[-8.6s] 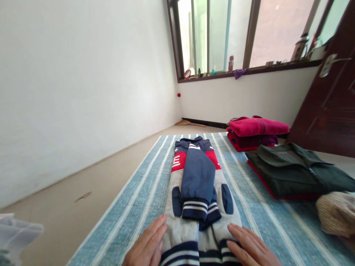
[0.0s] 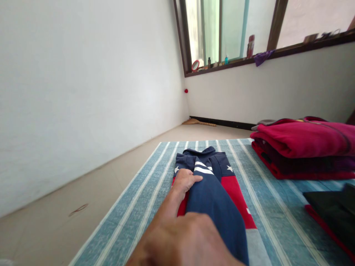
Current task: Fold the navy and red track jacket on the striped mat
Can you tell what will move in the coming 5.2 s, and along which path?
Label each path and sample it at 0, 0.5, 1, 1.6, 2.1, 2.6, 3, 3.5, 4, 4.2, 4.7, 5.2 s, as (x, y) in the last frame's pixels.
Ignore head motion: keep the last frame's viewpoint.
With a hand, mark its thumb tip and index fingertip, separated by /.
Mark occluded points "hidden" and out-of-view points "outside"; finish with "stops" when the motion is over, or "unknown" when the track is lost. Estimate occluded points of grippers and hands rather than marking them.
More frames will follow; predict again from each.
navy and red track jacket: (214, 205) (207, 206) (207, 204) (206, 206) (207, 207) (207, 207) stops
left hand: (201, 178)/(196, 181) (204, 175)/(196, 171) (205, 178)/(199, 165) (206, 180)/(200, 166) (206, 181)/(202, 167) stops

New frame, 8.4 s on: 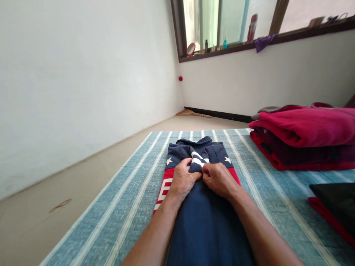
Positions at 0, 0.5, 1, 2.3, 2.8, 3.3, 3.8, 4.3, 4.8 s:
left hand: (200, 176)/(198, 162) (201, 176)/(198, 162) (201, 175)/(198, 162) (201, 175)/(198, 162) (202, 174)/(197, 160) (200, 174)/(200, 165) (200, 173)/(200, 164) (199, 174)/(200, 167) (197, 175)/(199, 170)
right hand: (207, 174)/(206, 180) (208, 173)/(205, 176) (206, 175)/(204, 177) (206, 174)/(203, 174) stops

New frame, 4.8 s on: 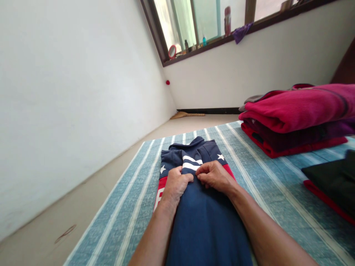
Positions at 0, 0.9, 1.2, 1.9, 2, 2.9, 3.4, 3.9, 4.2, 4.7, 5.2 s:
left hand: (192, 180)/(193, 174) (193, 179)/(194, 175) (194, 179)/(194, 175) (193, 180)/(193, 172) (193, 180)/(193, 171) (194, 181)/(193, 166) stops

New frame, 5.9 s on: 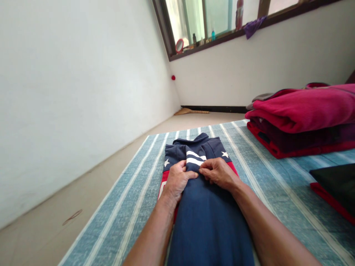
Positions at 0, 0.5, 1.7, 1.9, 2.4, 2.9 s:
left hand: (199, 176)/(197, 164) (198, 177)/(197, 164) (196, 172)/(197, 164) (199, 172)/(196, 162) (200, 167)/(194, 157) (189, 162)/(183, 156)
right hand: (202, 172)/(202, 177) (203, 172)/(203, 178) (203, 169)/(200, 171) (204, 169)/(201, 170) (208, 159)/(210, 164) (203, 169)/(210, 174)

